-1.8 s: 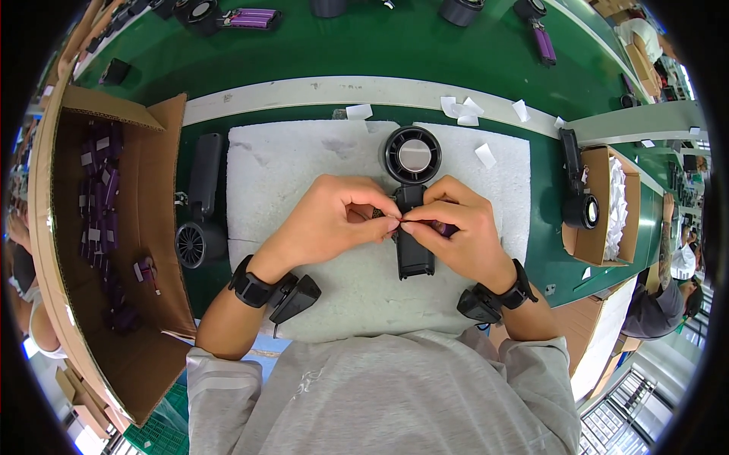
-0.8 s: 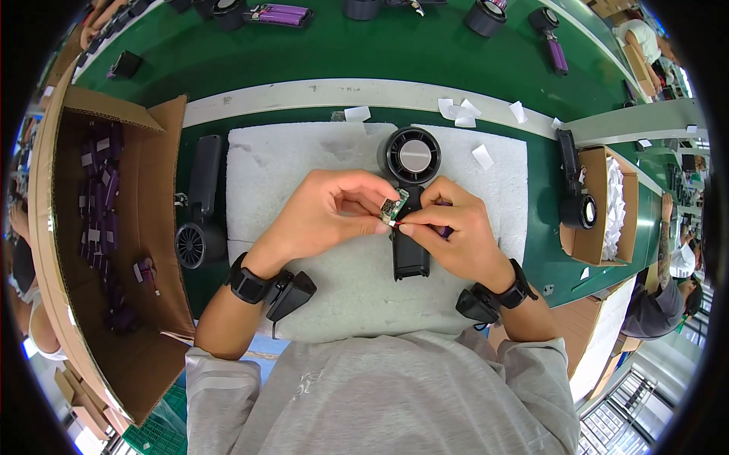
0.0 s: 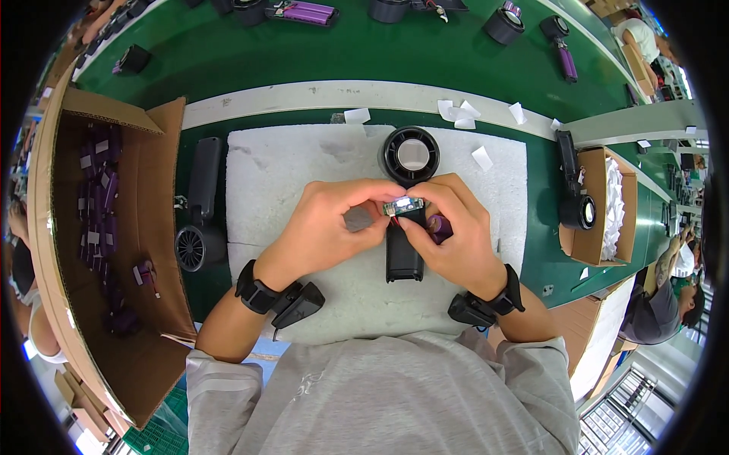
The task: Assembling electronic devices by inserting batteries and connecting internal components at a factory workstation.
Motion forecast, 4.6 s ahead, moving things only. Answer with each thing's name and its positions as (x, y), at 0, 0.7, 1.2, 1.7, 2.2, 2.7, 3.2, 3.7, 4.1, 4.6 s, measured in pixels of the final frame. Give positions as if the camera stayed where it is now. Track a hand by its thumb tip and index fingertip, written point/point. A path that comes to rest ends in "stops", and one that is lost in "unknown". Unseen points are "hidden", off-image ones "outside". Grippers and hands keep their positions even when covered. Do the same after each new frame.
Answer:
purple battery pack: (440, 226) (440, 226) (451, 229) (453, 232) (449, 232) (451, 237) (452, 228) (435, 228) (439, 220) (428, 224)
small green circuit board: (403, 206) (413, 210) (412, 219) (411, 215) (409, 214) (418, 212) (407, 215) (393, 212) (385, 208) (386, 207)
left hand: (379, 224)/(402, 193) (380, 221)/(397, 206) (391, 228)/(405, 206) (390, 226)/(406, 205) (392, 223)/(406, 206) (397, 226)/(420, 209) (393, 227)/(414, 206) (376, 224)/(393, 206) (370, 221)/(383, 202) (370, 222)/(382, 201)
right hand: (404, 218)/(413, 191) (401, 219)/(404, 193) (424, 222)/(419, 207) (421, 220)/(419, 208) (417, 220)/(417, 207) (425, 246)/(428, 197) (464, 231)/(463, 214) (446, 253)/(447, 241) (428, 250)/(434, 243) (436, 246)/(438, 240)

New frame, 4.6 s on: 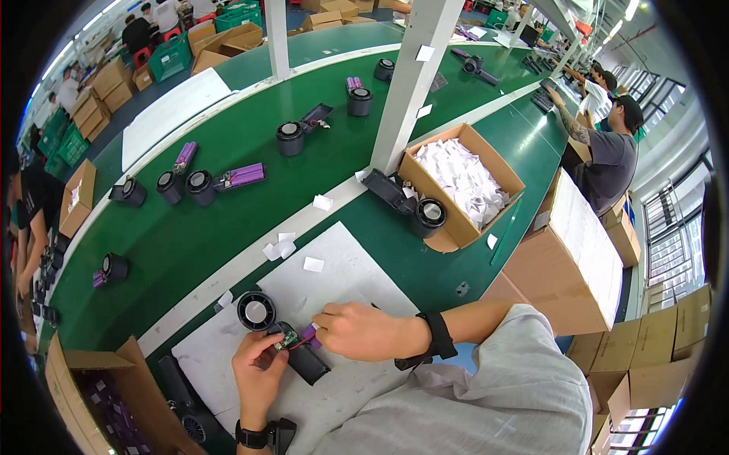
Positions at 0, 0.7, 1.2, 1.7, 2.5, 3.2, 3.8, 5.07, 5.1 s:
purple battery pack: (311, 334) (324, 326) (324, 326) (324, 326) (331, 367) (322, 370) (309, 369) stops
black handheld fan body: (301, 130) (301, 130) (316, 155) (386, 224) stops
left hand: (286, 354)/(281, 338) (291, 351)/(287, 332) (296, 350)/(293, 329) (298, 347)/(296, 328) (304, 348)/(297, 329) (282, 352)/(276, 334) (278, 352)/(277, 335) (274, 351)/(271, 336) (274, 351)/(271, 336)
right hand: (337, 340)/(336, 335) (330, 175)/(329, 148) (324, 176)/(303, 157) (365, 299)/(335, 287) (346, 374)/(305, 347) (338, 382)/(301, 358) (324, 379)/(292, 356) (317, 371)/(301, 365) (317, 371)/(302, 366)

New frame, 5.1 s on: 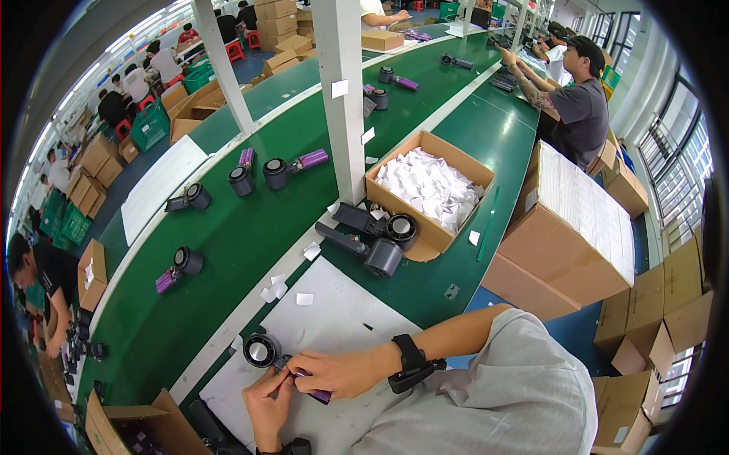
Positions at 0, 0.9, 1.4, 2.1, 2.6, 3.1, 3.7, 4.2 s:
black handheld fan body: (281, 364) (281, 364) (278, 369) (265, 374) (174, 287) stops
purple battery pack: (314, 389) (314, 385) (308, 391) (300, 392) (189, 299) stops
black handheld fan body: (189, 199) (189, 199) (189, 199) (189, 199) (189, 199) (255, 126) (294, 352) (337, 342)
left hand: (289, 381)/(284, 368) (301, 386)/(288, 365) (316, 381)/(301, 358) (312, 377)/(296, 354) (282, 365)/(265, 351) (283, 358)/(278, 351) (284, 347)/(280, 345) (306, 326)/(296, 316)
right hand: (330, 392)/(313, 389) (336, 399)/(309, 381) (350, 391)/(305, 373) (344, 385)/(306, 366) (235, 254)/(219, 235) (256, 142)/(249, 129) (286, 333)/(260, 341) outside

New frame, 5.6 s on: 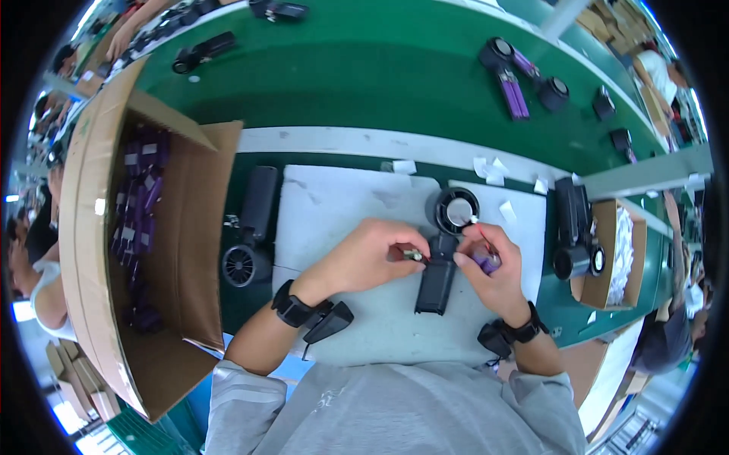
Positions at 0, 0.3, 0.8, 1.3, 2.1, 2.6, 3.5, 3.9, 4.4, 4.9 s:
purple battery pack: (486, 262) (460, 283) (460, 277) (448, 284) (466, 277) (466, 278) (462, 280) (464, 276) stops
small green circuit board: (413, 255) (416, 266) (421, 266) (421, 259) (420, 248) (413, 262) (422, 252) (434, 251) stops
left hand: (417, 272)/(426, 256) (414, 279)/(426, 262) (416, 277)/(430, 259) (401, 262)/(419, 260) (425, 269)/(421, 265) (417, 272)/(424, 263) (410, 268)/(423, 250) (415, 264)/(438, 242) (414, 259)/(434, 245) (414, 263)/(430, 251)
right hand: (457, 256)/(464, 233) (436, 276)/(441, 266) (433, 273)/(439, 264) (431, 277)/(432, 271) (436, 270)/(438, 260) (436, 271)/(435, 263) (434, 272)/(434, 267) (438, 263)/(445, 248) stops

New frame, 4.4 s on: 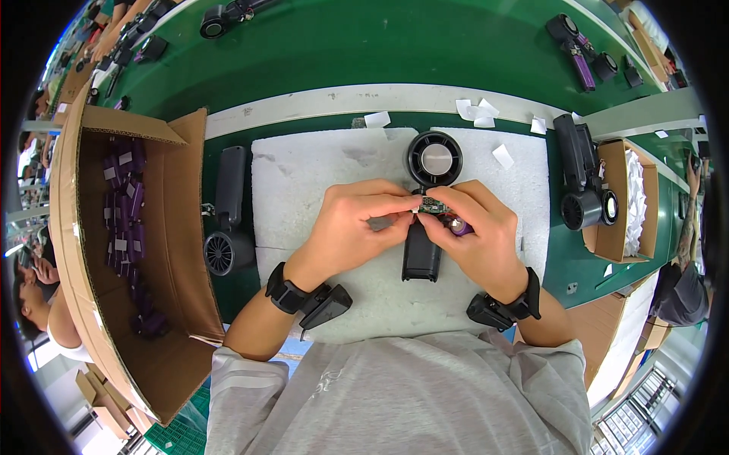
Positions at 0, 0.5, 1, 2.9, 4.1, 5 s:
purple battery pack: (458, 225) (459, 227) (457, 239) (463, 236) (469, 226) (474, 236)
small green circuit board: (432, 206) (428, 208) (424, 219) (429, 212) stops
left hand: (401, 218)/(420, 199) (402, 222)/(417, 206) (404, 228)/(424, 204) (407, 219)/(425, 199) (405, 221)/(437, 210) (421, 228)/(439, 212)
right hand: (426, 217)/(431, 196) (428, 219)/(432, 201) (430, 225)/(432, 212) (438, 216)/(439, 203) (443, 222)/(450, 196) (492, 250)/(492, 242)

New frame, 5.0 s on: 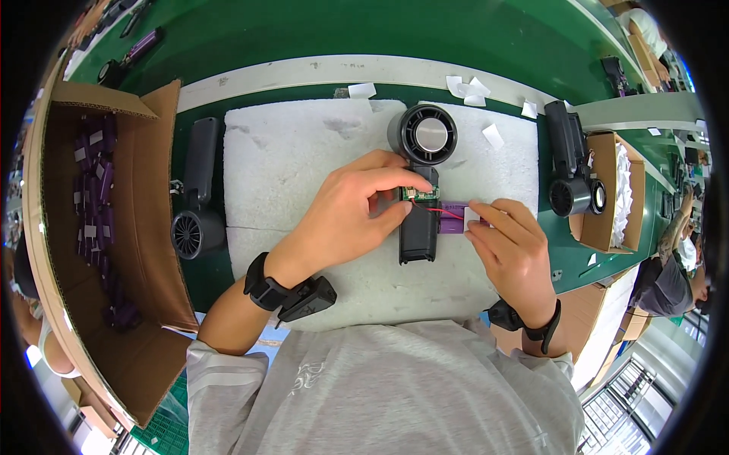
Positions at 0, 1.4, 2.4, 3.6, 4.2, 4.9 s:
purple battery pack: (462, 217) (458, 214) (458, 214) (445, 261) (422, 236) (418, 230)
left hand: (405, 207)/(425, 191) (400, 199)/(418, 181) (402, 198)/(420, 182) (405, 206)/(424, 184) (407, 207)/(425, 187) (412, 224)/(425, 182)
right hand: (478, 233)/(480, 224) (503, 203)/(514, 190) (528, 179)/(540, 165) (452, 298)/(434, 218) (429, 267)/(427, 225) (424, 255)/(421, 208)

